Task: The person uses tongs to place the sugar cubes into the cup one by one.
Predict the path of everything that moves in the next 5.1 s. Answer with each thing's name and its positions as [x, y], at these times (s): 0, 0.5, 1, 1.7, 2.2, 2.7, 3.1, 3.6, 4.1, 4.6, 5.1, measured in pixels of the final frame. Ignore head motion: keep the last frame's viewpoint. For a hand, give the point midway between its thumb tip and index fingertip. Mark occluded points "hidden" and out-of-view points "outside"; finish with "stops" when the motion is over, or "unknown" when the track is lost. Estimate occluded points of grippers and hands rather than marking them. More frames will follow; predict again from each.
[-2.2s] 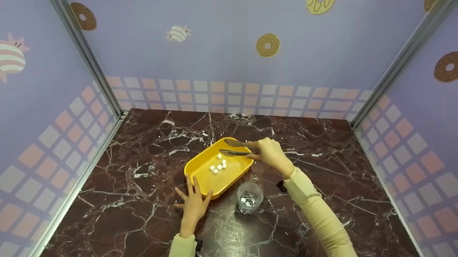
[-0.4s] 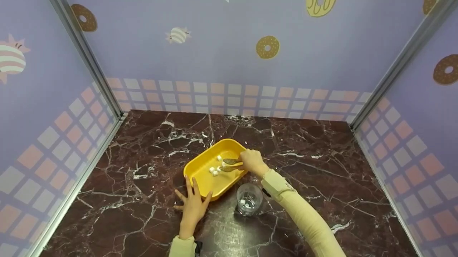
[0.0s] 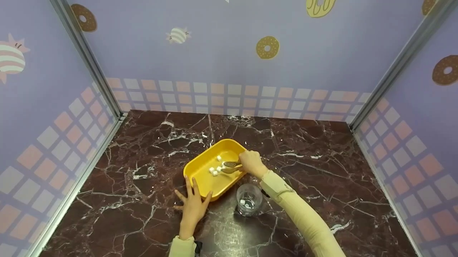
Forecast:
metal tongs: [235, 166] [235, 167] [235, 166] [238, 160] [241, 154] [242, 151] [246, 150] [251, 153] [260, 160] [263, 171] [265, 182]
white sugar cube: [223, 167] [223, 168] [223, 168] [224, 161] [225, 154] [225, 150] [227, 149] [230, 152] [238, 158] [241, 170] [245, 182]
right hand: [238, 164] [240, 164] [239, 164] [242, 159] [242, 153] [243, 150] [247, 150] [252, 152] [261, 159] [265, 171] [268, 181]

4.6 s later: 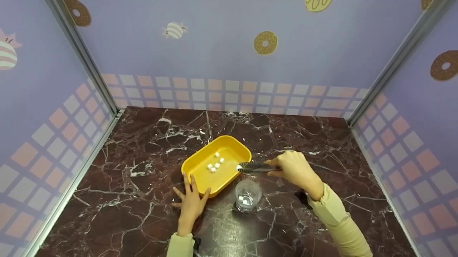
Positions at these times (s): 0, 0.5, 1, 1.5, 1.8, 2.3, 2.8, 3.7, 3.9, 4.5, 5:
metal tongs: [261, 167] [264, 178] [267, 182] [268, 182] [269, 180] [269, 174] [269, 166] [256, 149] [251, 146] [241, 143] [236, 142]
white sugar cube: [239, 167] [243, 179] [248, 185] [245, 200] [245, 200] hidden hidden hidden hidden hidden hidden
right hand: [264, 167] [266, 177] [270, 181] [271, 179] [272, 178] [271, 173] [271, 165] [258, 148] [252, 145] [242, 142] [235, 142]

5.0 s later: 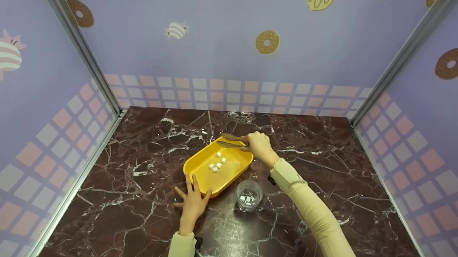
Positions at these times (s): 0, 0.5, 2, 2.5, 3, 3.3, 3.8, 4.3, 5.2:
metal tongs: [238, 142] [233, 148] [234, 159] [235, 156] [241, 148] [245, 145] [249, 144] [255, 148] [268, 171]
white sugar cube: [223, 160] [223, 160] [223, 161] [223, 155] [226, 146] [228, 143] [229, 140] [232, 144] [245, 169]
right hand: [237, 142] [233, 146] [239, 157] [240, 154] [242, 147] [246, 145] [250, 143] [257, 148] [270, 169]

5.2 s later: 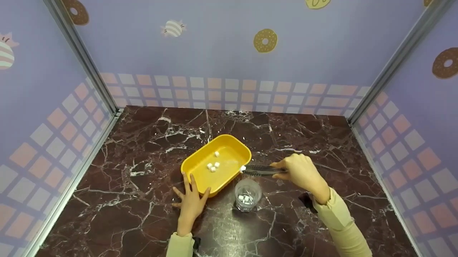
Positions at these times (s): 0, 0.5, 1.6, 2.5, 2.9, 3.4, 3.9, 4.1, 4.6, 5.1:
metal tongs: [266, 171] [266, 183] [267, 174] [255, 141] [242, 133] [233, 135] [229, 139] [227, 142] [226, 150] [227, 153]
white sugar cube: [243, 168] [246, 186] hidden hidden hidden hidden hidden hidden hidden hidden
right hand: [268, 169] [270, 181] [270, 173] [256, 139] [242, 133] [233, 134] [228, 137] [229, 142] [230, 148] [231, 151]

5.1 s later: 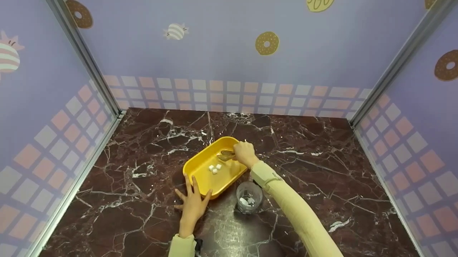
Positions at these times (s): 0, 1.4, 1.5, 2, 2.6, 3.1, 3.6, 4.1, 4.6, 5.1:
metal tongs: [229, 155] [231, 154] [233, 152] [237, 147] [241, 142] [251, 147] [259, 159] [265, 180] [268, 188] [269, 185]
white sugar cube: [218, 156] [219, 151] [220, 150] [221, 144] [222, 139] [229, 144] [237, 158] [244, 178] [246, 189] [245, 197]
right hand: [233, 153] [237, 151] [238, 150] [239, 145] [242, 141] [252, 147] [261, 159] [268, 178] [270, 187] [271, 183]

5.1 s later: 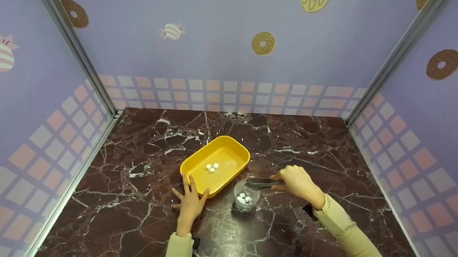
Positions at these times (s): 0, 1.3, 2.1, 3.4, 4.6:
metal tongs: [266, 183] [262, 159] [242, 150] [230, 157] [228, 163]
right hand: [268, 181] [264, 158] [243, 148] [233, 155] [232, 161]

